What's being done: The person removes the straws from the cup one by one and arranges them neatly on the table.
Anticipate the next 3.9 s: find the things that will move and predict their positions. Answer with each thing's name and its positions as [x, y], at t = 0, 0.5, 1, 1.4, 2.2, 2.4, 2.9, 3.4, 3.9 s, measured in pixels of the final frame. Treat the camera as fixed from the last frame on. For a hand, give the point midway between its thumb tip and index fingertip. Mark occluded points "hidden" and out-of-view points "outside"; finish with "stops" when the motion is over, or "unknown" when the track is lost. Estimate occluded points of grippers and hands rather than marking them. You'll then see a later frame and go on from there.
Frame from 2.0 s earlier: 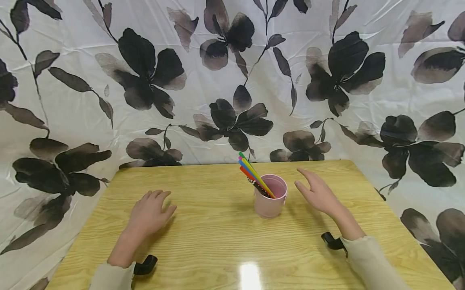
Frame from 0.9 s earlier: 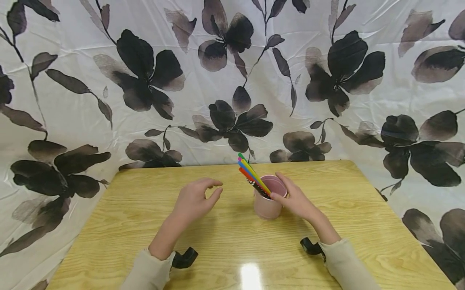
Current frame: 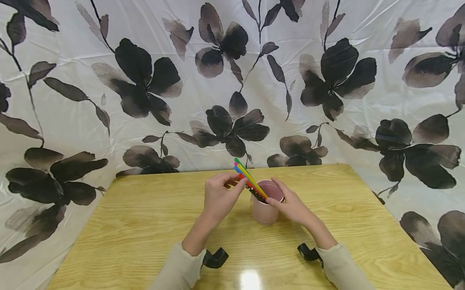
red straw: [250, 185] [253, 186] [230, 166] [191, 141] [191, 144] [198, 153] [218, 172] [225, 189] [230, 198]
left hand: [239, 178] [240, 176] [205, 156] [159, 124] [168, 108] [184, 117] [208, 142] [217, 158] [223, 169]

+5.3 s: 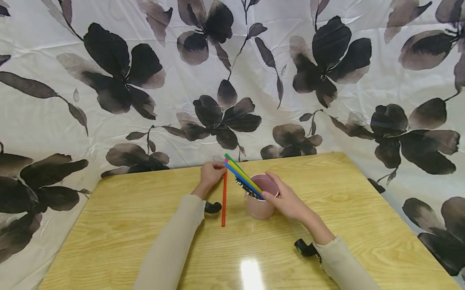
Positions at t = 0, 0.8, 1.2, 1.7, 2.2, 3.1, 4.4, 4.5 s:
blue straw: [243, 180] [243, 180] [243, 180] [243, 180] [243, 180] [245, 181] [228, 163] [218, 156]
left hand: [221, 168] [221, 170] [221, 170] [217, 167] [220, 166] [226, 171] [205, 150] [194, 144]

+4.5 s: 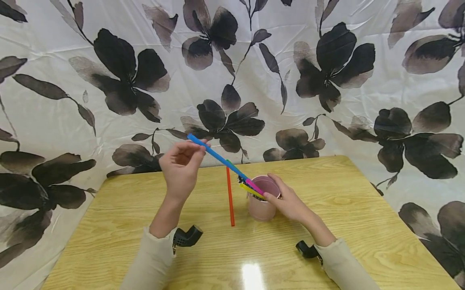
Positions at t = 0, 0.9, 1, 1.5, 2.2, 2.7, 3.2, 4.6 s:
blue straw: [220, 159] [190, 173] [193, 174] [201, 182] [206, 191] [207, 198] [209, 200] [214, 199]
left hand: [198, 147] [177, 138] [181, 140] [193, 149] [201, 157] [201, 165] [204, 170] [211, 173]

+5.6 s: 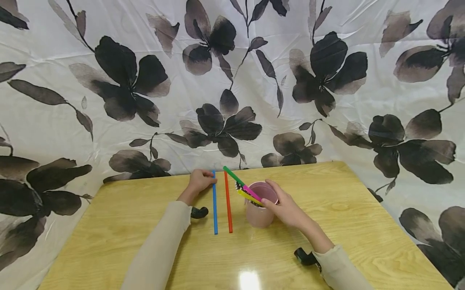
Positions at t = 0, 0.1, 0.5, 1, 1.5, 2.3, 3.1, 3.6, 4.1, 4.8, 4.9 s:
green straw: [241, 183] [241, 183] [241, 183] [241, 183] [241, 183] [241, 183] [243, 183] [235, 176] [209, 156] [180, 171] [181, 175]
left hand: [210, 178] [209, 178] [210, 178] [210, 178] [210, 174] [227, 171] [233, 182] [228, 169] [186, 140] [171, 135] [174, 139]

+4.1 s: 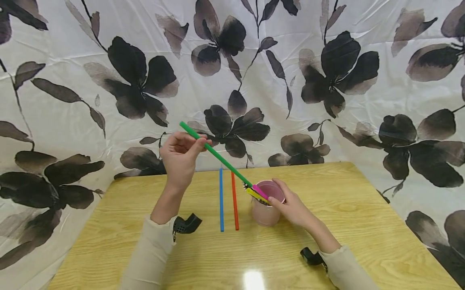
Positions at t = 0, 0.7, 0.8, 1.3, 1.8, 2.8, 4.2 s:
green straw: [217, 155] [188, 170] [189, 174] [199, 187] [203, 200] [210, 206] [206, 207]
left hand: [195, 139] [180, 134] [182, 138] [195, 155] [201, 168] [205, 178] [207, 179]

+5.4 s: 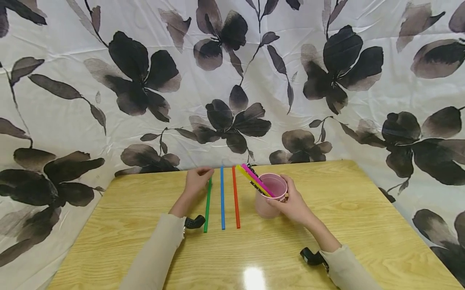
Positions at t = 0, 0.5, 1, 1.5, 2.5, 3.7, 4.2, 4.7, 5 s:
yellow straw: [254, 182] [254, 182] [255, 183] [254, 179] [180, 161] [188, 200] [194, 201] stops
left hand: [208, 169] [229, 170] [241, 180] [236, 170] [167, 128] [187, 173] [192, 177] stops

